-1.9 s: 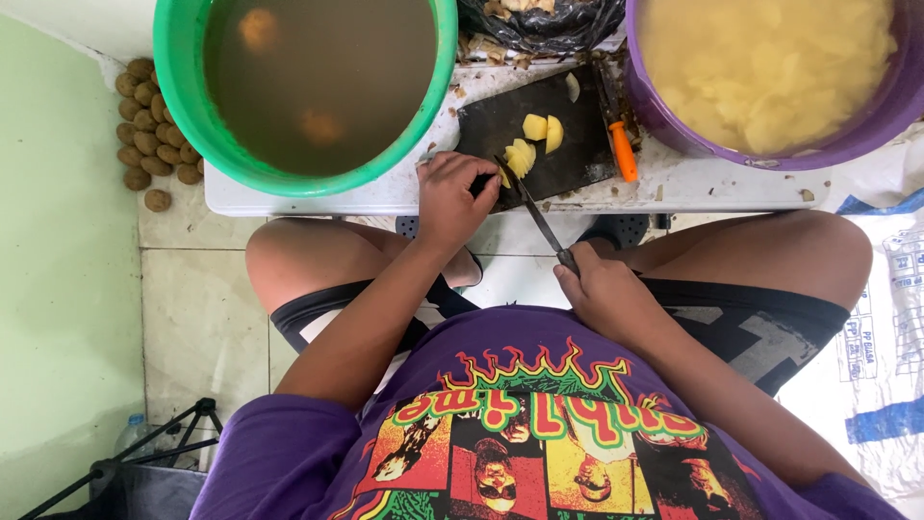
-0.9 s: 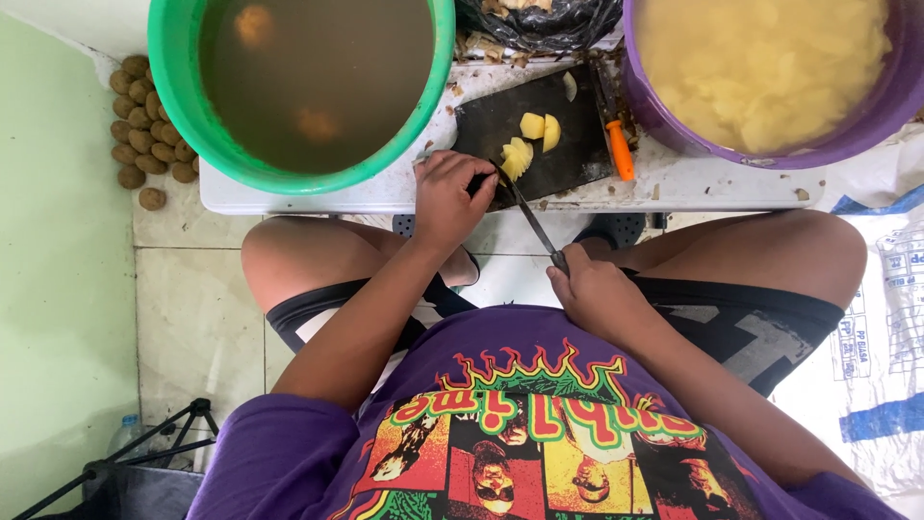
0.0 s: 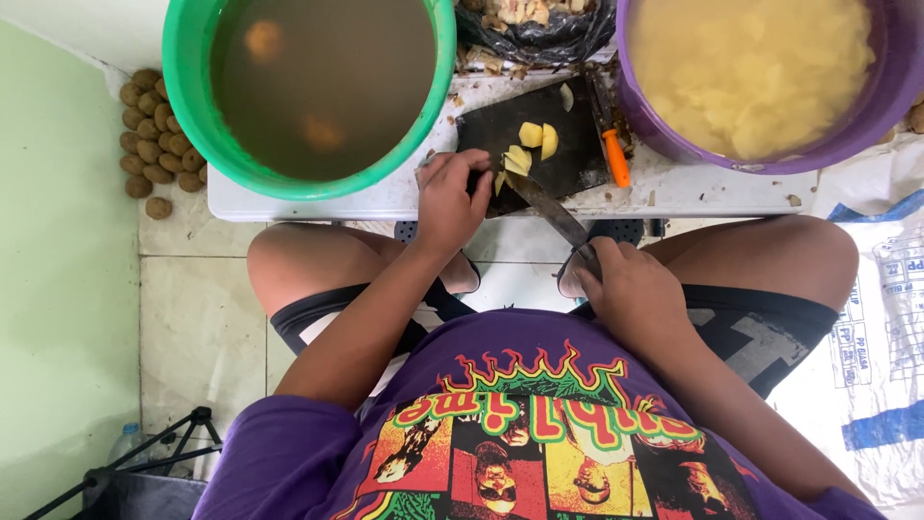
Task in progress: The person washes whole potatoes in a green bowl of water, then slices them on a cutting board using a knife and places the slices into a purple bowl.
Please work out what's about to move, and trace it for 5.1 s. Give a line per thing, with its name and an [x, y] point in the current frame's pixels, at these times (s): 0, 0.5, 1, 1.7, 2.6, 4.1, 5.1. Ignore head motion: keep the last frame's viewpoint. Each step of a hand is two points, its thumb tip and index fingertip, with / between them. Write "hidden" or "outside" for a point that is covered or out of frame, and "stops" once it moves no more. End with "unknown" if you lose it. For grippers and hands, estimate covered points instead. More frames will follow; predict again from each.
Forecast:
kitchen knife with dark handle: [560, 221] [580, 203] [568, 217] [552, 222] [566, 216] [558, 211] [557, 214]
bunch of thin potato slices: [517, 160] [517, 160] [512, 167] [501, 179] hidden [599, 99] [724, 51]
left hand: [489, 172]/[488, 158] [499, 183]/[502, 182] [501, 193]/[511, 150] [502, 197]/[515, 160] [494, 196]/[501, 198] [604, 103]/[599, 112] [711, 40]/[733, 33]
right hand: [582, 273]/[598, 248] [600, 266]/[613, 234] [587, 271]/[588, 257] [574, 261]/[576, 248] [591, 259]/[589, 246] [584, 260]/[583, 246] [581, 262]/[583, 244]

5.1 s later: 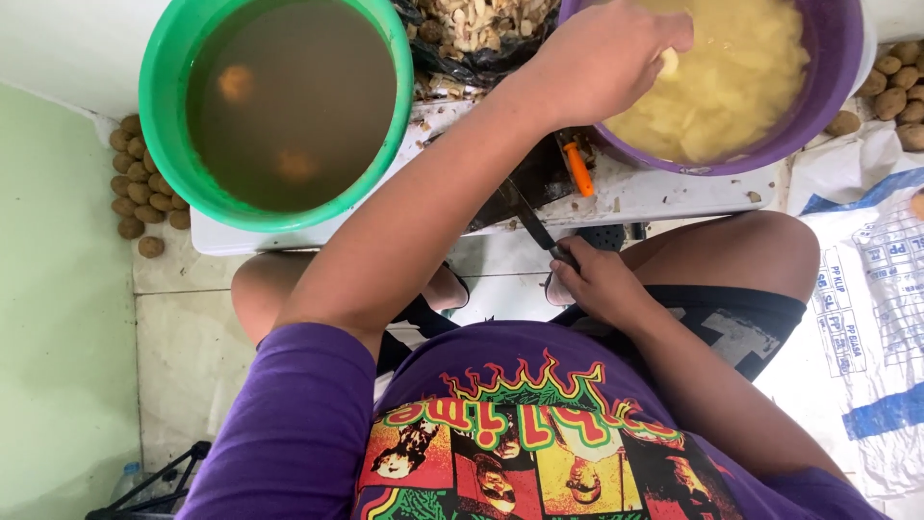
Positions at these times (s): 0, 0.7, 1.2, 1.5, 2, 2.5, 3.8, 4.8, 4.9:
kitchen knife with dark handle: [533, 224] [538, 219] [543, 213] stops
peeled potato chunk: [494, 153] [494, 153] [494, 153] [494, 153] [494, 153] [494, 153] [494, 153] [479, 164] [471, 170]
single small potato slice: [461, 204] [461, 204] [465, 209] [468, 210] [464, 215] hidden [452, 230] hidden hidden
left hand: [650, 53]/[669, 45] [497, 143]/[497, 139] [455, 217]/[455, 204] [456, 219]/[456, 209] [449, 226]/[457, 218] [452, 223]/[468, 204] [439, 229]/[449, 227] [480, 181]/[484, 154] [471, 184]/[475, 164]
right hand: [558, 268]/[561, 250] [560, 264]/[562, 247] [560, 255]/[567, 240] stops

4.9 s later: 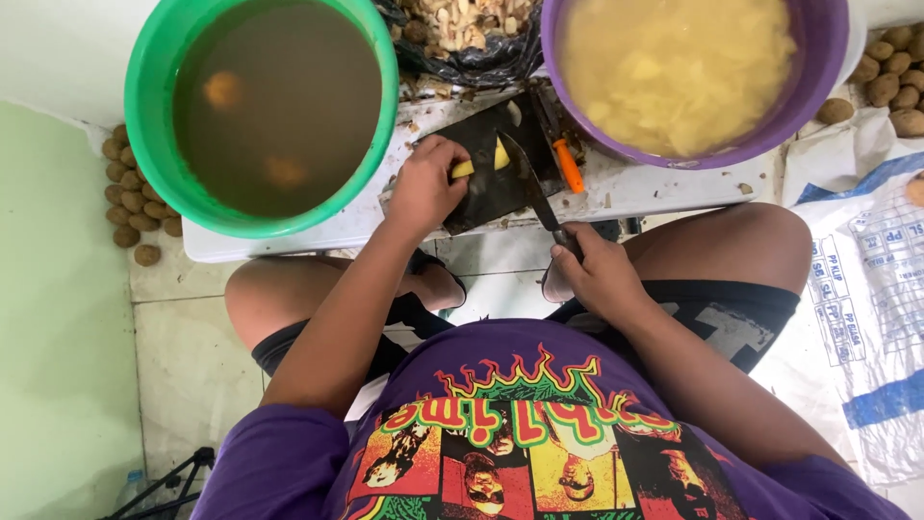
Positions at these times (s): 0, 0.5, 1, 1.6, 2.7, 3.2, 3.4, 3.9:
kitchen knife with dark handle: [541, 207] [508, 223] [514, 221] [511, 228] [517, 235] stops
peeled potato chunk: [462, 169] [465, 182] [471, 195] [473, 193] [479, 186] stops
left hand: [463, 183]/[466, 163] [467, 197]/[463, 181] [476, 200]/[471, 189] [473, 195]/[470, 189] [473, 196]/[479, 178] [475, 195]/[470, 190] stops
right hand: [556, 246]/[562, 232] [526, 264]/[531, 244] [538, 265]/[543, 244] [533, 266]/[539, 244] [538, 275]/[543, 251] [547, 285]/[553, 259] [547, 285]/[552, 259] [539, 273]/[545, 254]

